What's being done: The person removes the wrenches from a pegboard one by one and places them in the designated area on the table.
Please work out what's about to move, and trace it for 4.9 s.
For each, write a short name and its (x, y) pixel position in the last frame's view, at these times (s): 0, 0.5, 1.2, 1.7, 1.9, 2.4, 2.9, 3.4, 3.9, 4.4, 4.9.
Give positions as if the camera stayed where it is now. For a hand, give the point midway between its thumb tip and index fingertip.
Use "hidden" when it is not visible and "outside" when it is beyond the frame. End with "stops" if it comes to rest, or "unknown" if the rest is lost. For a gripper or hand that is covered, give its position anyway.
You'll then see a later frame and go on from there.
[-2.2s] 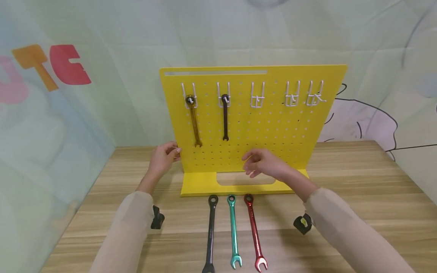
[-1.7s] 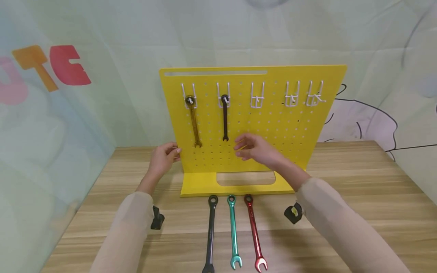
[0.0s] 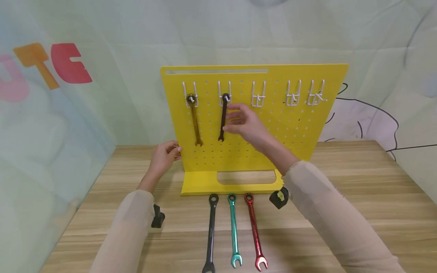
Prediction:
small purple wrench: (223, 118) (226, 120) (228, 126) (230, 128) (230, 129) (233, 131) (240, 143) (253, 171) (264, 194) (271, 215) (273, 220)
right hand: (217, 118) (216, 120) (220, 121) (221, 123) (222, 123) (224, 126) (231, 138) (243, 163) (254, 186) (260, 205) (261, 211)

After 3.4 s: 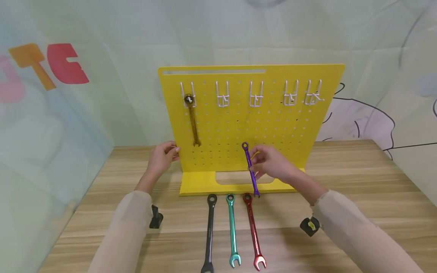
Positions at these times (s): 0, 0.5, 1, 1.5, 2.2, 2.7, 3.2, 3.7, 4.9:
small purple wrench: (251, 171) (263, 194) (270, 215) (271, 220) stops
right hand: (241, 163) (252, 186) (258, 205) (260, 211) (263, 208) (263, 191) (252, 183) (240, 175) (217, 151)

